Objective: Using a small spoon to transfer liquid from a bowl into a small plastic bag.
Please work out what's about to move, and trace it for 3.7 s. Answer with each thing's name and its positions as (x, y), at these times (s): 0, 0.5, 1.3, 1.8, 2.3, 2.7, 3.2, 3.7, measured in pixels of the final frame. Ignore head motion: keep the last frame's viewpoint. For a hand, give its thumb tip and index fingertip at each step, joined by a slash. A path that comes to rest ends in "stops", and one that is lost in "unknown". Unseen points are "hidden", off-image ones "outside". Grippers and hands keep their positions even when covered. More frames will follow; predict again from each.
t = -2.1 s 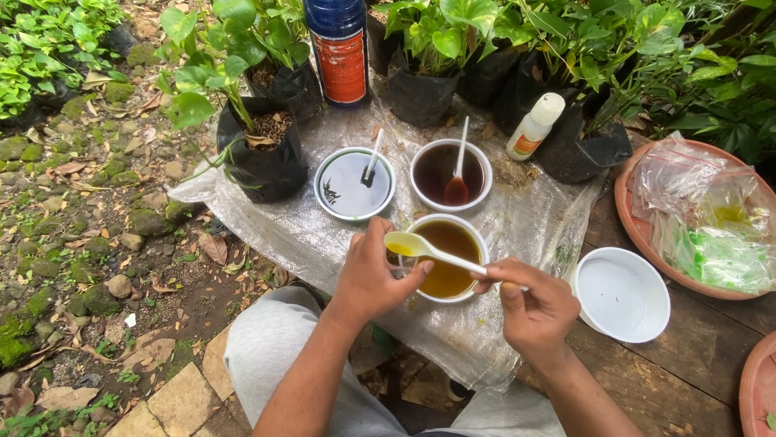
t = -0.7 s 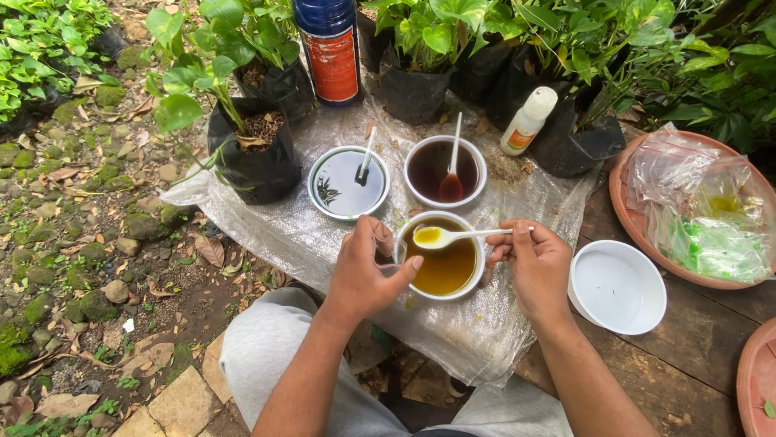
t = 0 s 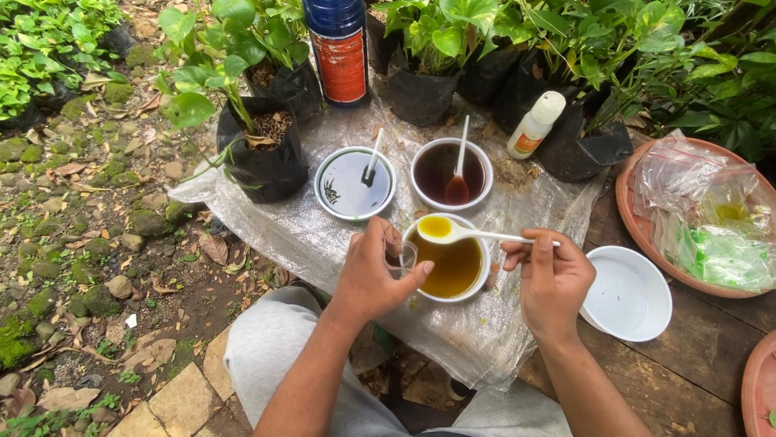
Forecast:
white plastic spoon: (478, 234) (448, 253) (468, 238) (469, 235) (472, 232) (479, 231) (452, 255) (477, 246)
right hand: (544, 233)/(523, 233) (506, 280)/(495, 265) (526, 226)/(508, 228) (525, 224)/(506, 224) (532, 224)/(513, 224) (554, 227)/(528, 227) (509, 277)/(489, 266) (541, 268)/(523, 256)

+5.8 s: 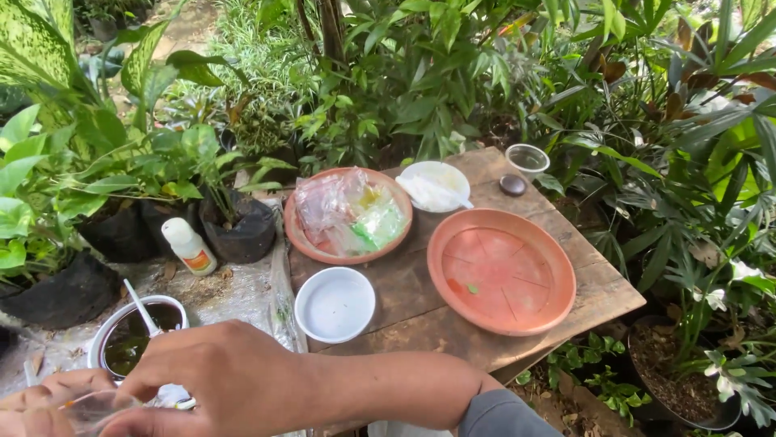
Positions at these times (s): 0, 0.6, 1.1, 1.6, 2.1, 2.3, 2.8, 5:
small clear zip bag: (97, 413) (163, 393) (145, 417) (141, 409) (153, 407) (148, 404) (147, 410) (440, 253)
left hand: (93, 404)/(104, 406) (85, 412)/(109, 410) (74, 428)/(83, 432) (71, 414)/(82, 419) (106, 400)/(126, 394) (105, 393)/(119, 390) (112, 397)/(123, 390) unknown
right hand: (120, 424)/(123, 404) (144, 375)/(154, 380) (143, 374)/(150, 394) (144, 366)/(151, 387) (153, 358)/(154, 365) (146, 374)/(144, 372) (139, 379)/(141, 379) (398, 221)/(425, 219)

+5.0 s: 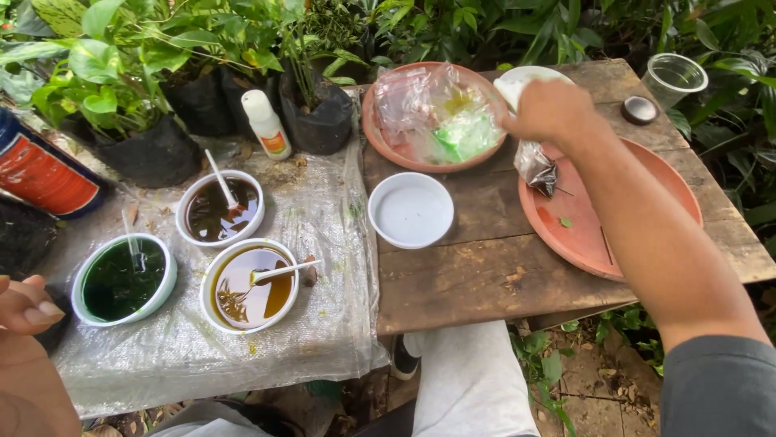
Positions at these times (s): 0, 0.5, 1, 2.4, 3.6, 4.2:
small clear zip bag: hidden hidden (456, 72) (147, 341) (140, 362) (165, 330)
right hand: (489, 119)/(523, 121) (456, 70)/(436, 54) (466, 62)/(454, 55) (149, 318)/(107, 270) (170, 365)/(168, 365) (173, 340)/(171, 331)

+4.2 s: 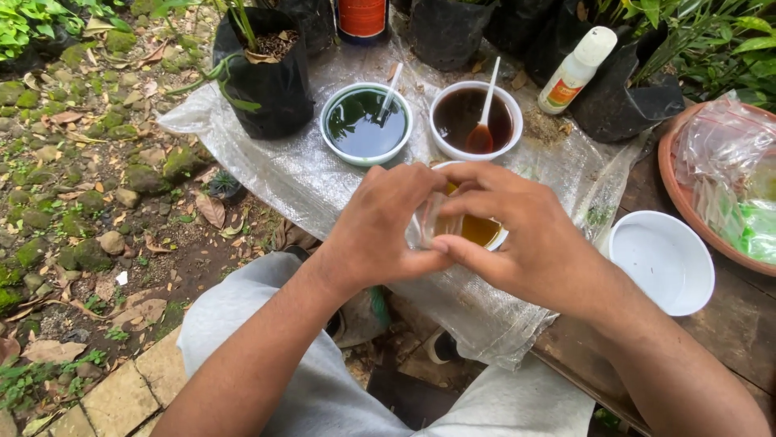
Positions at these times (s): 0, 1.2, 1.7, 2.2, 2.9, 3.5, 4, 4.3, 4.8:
white plastic spoon: hidden (487, 199) (498, 193) (503, 201) (443, 222) (483, 209) (482, 210) (520, 191) (497, 202)
small clear zip bag: (430, 221) (426, 204) (426, 204) (426, 207) (435, 211) (423, 211) (425, 212) (425, 204) (424, 204)
left hand: (460, 243)/(447, 196) (441, 244)/(410, 190) (444, 234)/(418, 200) (446, 237)/(419, 203) (453, 233)/(436, 208) (451, 233)/(427, 204) (450, 233)/(432, 202) (441, 228)/(418, 205) (442, 228)/(418, 207)
right hand: (438, 238)/(435, 227) (547, 212)/(554, 223) (558, 208)/(558, 217) (570, 214)/(570, 212) (460, 239)/(461, 236) (525, 217)/(531, 207) (546, 219)/(539, 209) (588, 188)/(583, 189) (554, 194)/(553, 201)

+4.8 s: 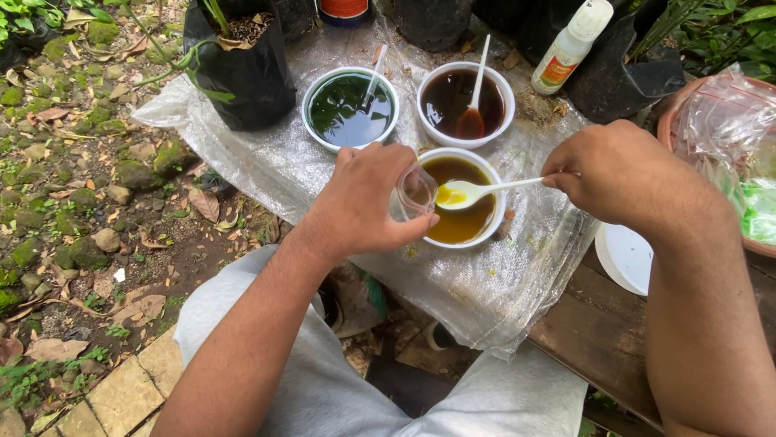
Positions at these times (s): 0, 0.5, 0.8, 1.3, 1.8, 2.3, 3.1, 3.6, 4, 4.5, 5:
white plastic spoon: (492, 188) (511, 171) (503, 177) (441, 209) (425, 218) (480, 192) (503, 175) (499, 176) (503, 174) (523, 164) (457, 198)
left hand: (434, 217)/(408, 196) (437, 220)/(406, 196) (438, 225)/(412, 194) (439, 227)/(425, 193) (441, 225)/(427, 193) (442, 222)/(421, 193) (430, 216)/(406, 194) (433, 221)/(403, 194) (441, 227)/(403, 189) (443, 223)/(413, 190) (450, 224)/(426, 188)
right hand: (551, 178)/(550, 185) (582, 164)/(581, 165) (576, 173)/(571, 165) (472, 217)/(467, 216) (436, 233)/(435, 222) (544, 190)/(545, 180) (579, 161)/(573, 178) (572, 162)/(564, 176) (580, 158)/(572, 172) (601, 158)/(594, 148) (510, 201)/(503, 199)

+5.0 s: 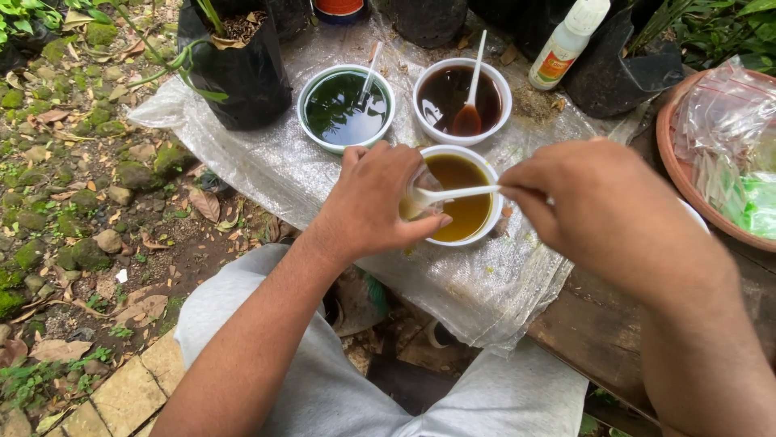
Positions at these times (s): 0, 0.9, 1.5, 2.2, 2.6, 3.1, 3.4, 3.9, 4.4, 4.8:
white plastic spoon: (453, 194) (508, 145) (488, 169) (518, 149) (458, 176) (458, 172) (529, 141) (489, 165) (499, 158) (510, 145)
small clear zip bag: (420, 195) (414, 186) stops
left hand: (447, 221)/(422, 185) (433, 209)/(409, 185) (429, 206)/(399, 184) (432, 208)/(402, 186) (438, 213)/(410, 181) (433, 208)/(403, 183) stops
right hand: (506, 197)/(499, 195) (590, 145)/(581, 136) (556, 152)/(553, 168) (598, 137)/(584, 133) (527, 178)/(512, 167) (519, 174)/(512, 174) (602, 123)/(596, 123) (542, 142)/(541, 143) (561, 135)/(557, 136) (588, 124)/(583, 120)

